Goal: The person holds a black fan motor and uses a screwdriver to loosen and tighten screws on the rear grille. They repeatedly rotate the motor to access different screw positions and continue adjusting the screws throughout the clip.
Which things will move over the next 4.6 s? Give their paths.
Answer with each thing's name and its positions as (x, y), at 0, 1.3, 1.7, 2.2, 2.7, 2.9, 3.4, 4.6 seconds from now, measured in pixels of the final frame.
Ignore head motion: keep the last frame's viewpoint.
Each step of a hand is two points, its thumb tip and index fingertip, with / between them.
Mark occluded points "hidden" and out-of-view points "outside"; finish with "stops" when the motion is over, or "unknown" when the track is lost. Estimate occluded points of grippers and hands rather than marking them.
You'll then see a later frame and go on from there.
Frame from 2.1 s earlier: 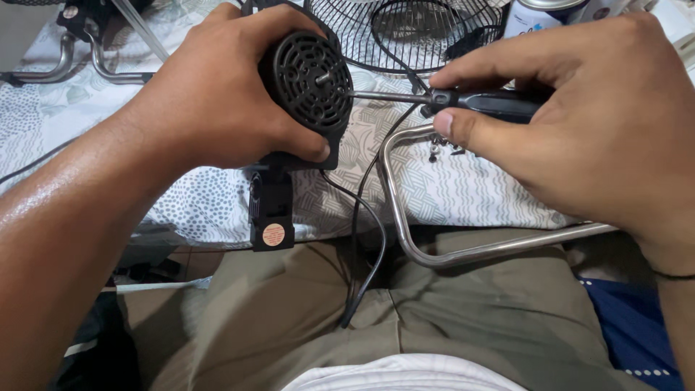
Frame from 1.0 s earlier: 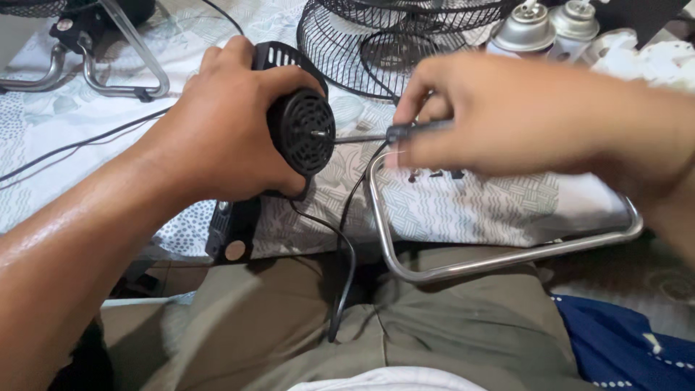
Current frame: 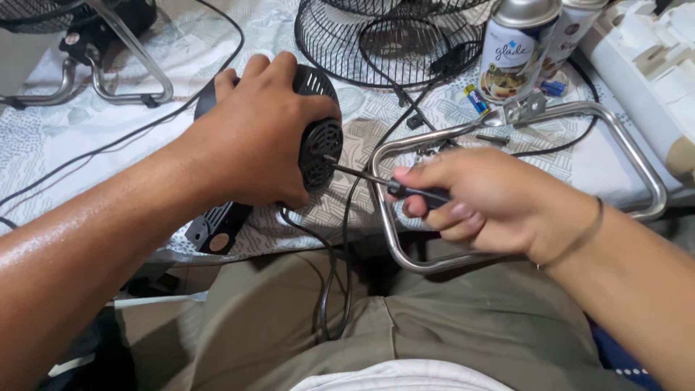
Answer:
black fan motor: (282, 141) (268, 140) (268, 142) (267, 141) (270, 137) (266, 138) (262, 139) (240, 122)
black-handled screwdriver: (404, 190) (405, 189) (402, 192) (399, 194) (394, 200) (393, 190) (387, 191) (371, 175)
left hand: (295, 197)/(331, 114) (236, 70)/(252, 95) (236, 71)/(254, 89) (238, 70)/(254, 88) (237, 67)/(255, 89) (236, 65)/(253, 88) (228, 65)/(245, 83) (178, 55)/(222, 79)
right hand: (401, 180)/(410, 203) (401, 203)/(403, 174) (402, 207)/(402, 177) (398, 208)/(397, 180) (388, 207)/(385, 203) (396, 213)/(405, 190) (381, 189)/(392, 201) (367, 176)/(370, 202)

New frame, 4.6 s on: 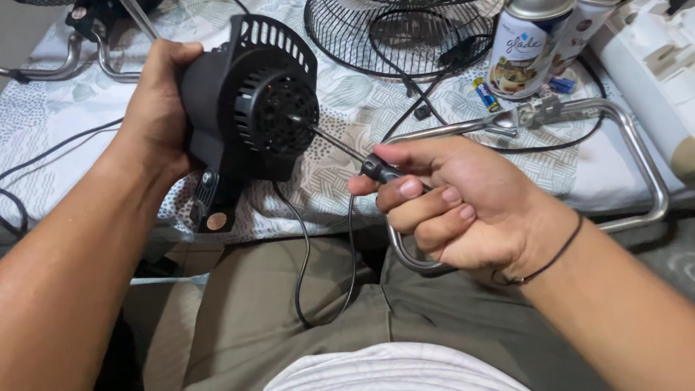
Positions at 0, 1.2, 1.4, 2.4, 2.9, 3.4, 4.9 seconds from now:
black fan motor: (248, 111) (254, 127) stops
black-handled screwdriver: (378, 169) (390, 186) (380, 184) (374, 180) (384, 192) (382, 190) (378, 186)
left hand: (189, 39)/(232, 66) (204, 50)/(236, 70) (205, 51)/(238, 73) (205, 54)/(235, 74) (208, 54)/(234, 69) (209, 55)/(236, 71) (202, 54)/(231, 70)
right hand: (374, 170)/(376, 196) (386, 171)/(384, 199) (381, 197)/(393, 196) (371, 175)/(386, 192) (379, 178)/(379, 198) (368, 177)/(366, 204) (366, 174)/(367, 208)

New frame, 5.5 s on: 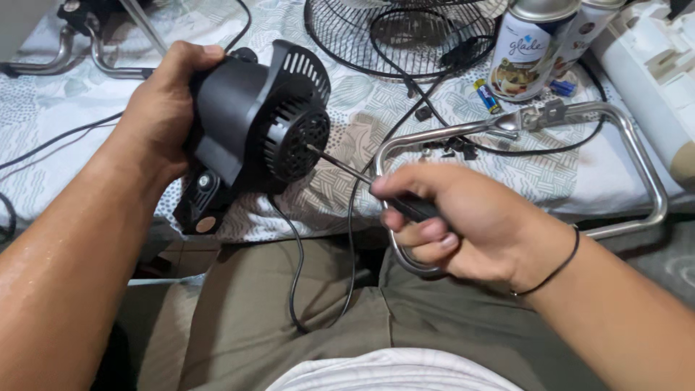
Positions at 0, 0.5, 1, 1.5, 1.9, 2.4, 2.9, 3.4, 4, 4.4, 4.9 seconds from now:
black fan motor: (256, 124) (262, 116) (250, 130) (239, 117) (234, 105) (287, 77) (291, 100) (307, 103) stops
black-handled screwdriver: (386, 191) (388, 175) (372, 188) (375, 162) (441, 175) (391, 101) (393, 101) (400, 108) (393, 115) stops
left hand: (209, 48)/(234, 62) (217, 43)/(243, 63) (203, 51)/(229, 71) (184, 44)/(229, 66) (179, 39)/(224, 59) (265, 46)/(316, 51) (243, 74)/(298, 80) (251, 61)/(308, 111) (259, 56)/(284, 78) (250, 55)/(284, 83) (252, 55)/(284, 92)
right hand: (389, 174)/(382, 203) (385, 162)/(379, 192) (369, 194)/(375, 202) (365, 183)/(379, 175) (425, 141)/(410, 161) (376, 62)/(356, 61) (368, 88)/(364, 84) (376, 70)/(375, 76) stops

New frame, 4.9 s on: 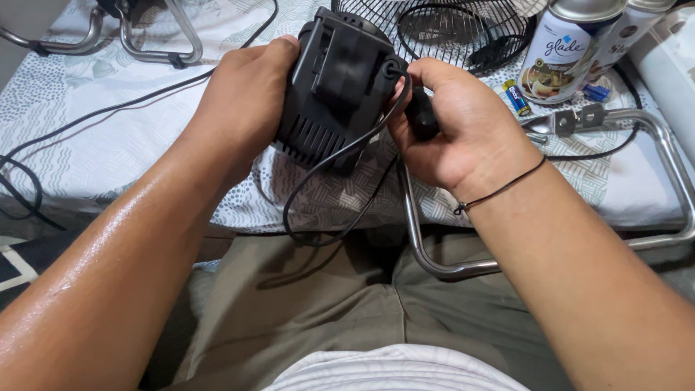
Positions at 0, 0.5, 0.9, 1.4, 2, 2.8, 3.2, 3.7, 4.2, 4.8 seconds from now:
black fan motor: (338, 92) (334, 95) (318, 100) (295, 100) (299, 108) (297, 98) (274, 80) (276, 83) (277, 83) (290, 97)
black-handled screwdriver: (421, 113) (416, 119) (405, 121) (389, 114) (430, 149) (421, 158) (415, 150) (408, 136) (405, 133) (403, 152)
left hand: (285, 42)/(313, 81) (286, 45)/(304, 30) (243, 5)/(281, 27) (306, 143)/(305, 14) (307, 140)/outside (290, 156)/(300, 35) (274, 133)/(268, 18) (274, 132)/(271, 28) (275, 132)/(270, 25) (282, 155)/(284, 40)
right hand: (405, 66)/(405, 74) (402, 69)/(397, 84) (388, 72)/(382, 81) (374, 129)/(360, 106) (424, 167)/(431, 138) (420, 170)/(416, 143) (411, 163)/(407, 132) (404, 147)/(403, 118) (399, 141)/(394, 112) (404, 149)/(403, 134)

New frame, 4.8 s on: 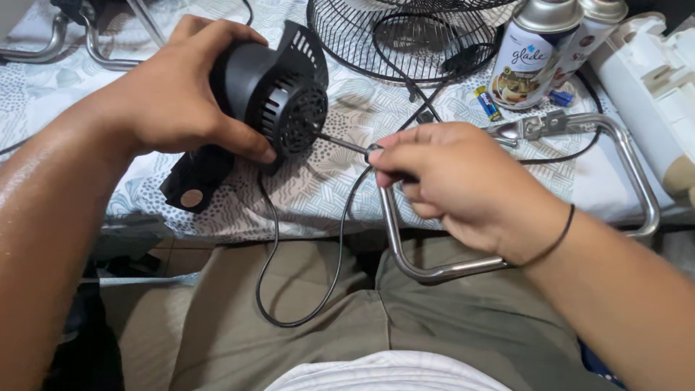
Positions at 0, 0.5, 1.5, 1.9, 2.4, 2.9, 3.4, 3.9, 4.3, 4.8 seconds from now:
black fan motor: (264, 103) (263, 106) (260, 70) (240, 77) (234, 75) (235, 60) (243, 63) (241, 70) (256, 79) (260, 87)
black-handled screwdriver: (378, 155) (363, 167) (383, 97) stops
left hand: (258, 162)/(257, 47) (255, 164)/(261, 45) (267, 77)/(257, 44) (160, 20)/(179, 31) (166, 31)/(175, 53) (247, 23)/outside (234, 1)/outside (258, 47)/outside (286, 115)/outside (285, 123)/(234, 7)
right hand: (378, 153)/(377, 138) (363, 169)/(352, 180) (391, 96)/(374, 81) (294, 65)/(288, 86) (288, 81)/(290, 86) (301, 65)/(300, 53) (295, 37)/(290, 33) (427, 106)/(419, 118) (440, 174)/(440, 161) (430, 160)/(437, 158)

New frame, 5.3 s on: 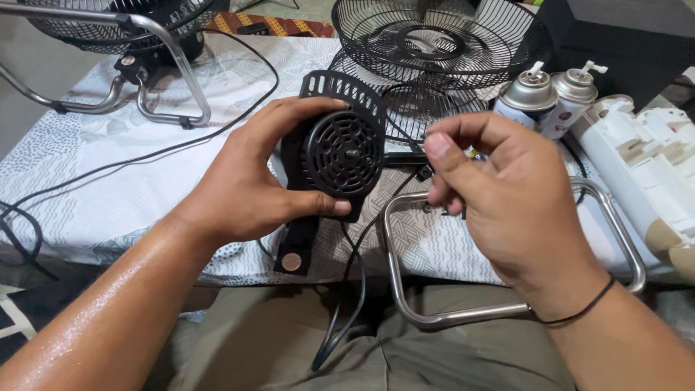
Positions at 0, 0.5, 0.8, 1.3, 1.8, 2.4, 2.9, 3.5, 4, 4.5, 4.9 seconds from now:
black fan motor: (331, 157) (322, 144) (324, 146) (331, 149) (343, 150) (348, 148) (330, 144) (327, 148) (318, 148) (338, 153) (339, 154)
black-handled screwdriver: (400, 159) (400, 159) (400, 159) (400, 159) (400, 159) (400, 159) (400, 159) (387, 153) (445, 160) (470, 180) (469, 184)
left hand: (344, 213)/(340, 106) (340, 189)/(318, 90) (343, 189)/(321, 91) (351, 193)/(332, 93) (363, 200)/(351, 93) (361, 190)/(355, 92) (355, 178)/(322, 85) (349, 187)/(322, 87) (334, 190)/(330, 94) (350, 195)/(361, 105) (351, 198)/(363, 107)
right hand: (433, 144)/(429, 142) (365, 156)/(365, 150) (357, 158)/(356, 151) (357, 165)/(358, 159) (372, 162)/(374, 156) (366, 161)/(380, 167) (453, 119)/(466, 134) (405, 167)/(395, 150) (469, 179)/(460, 156) (487, 191)/(476, 162) (486, 194)/(474, 164)

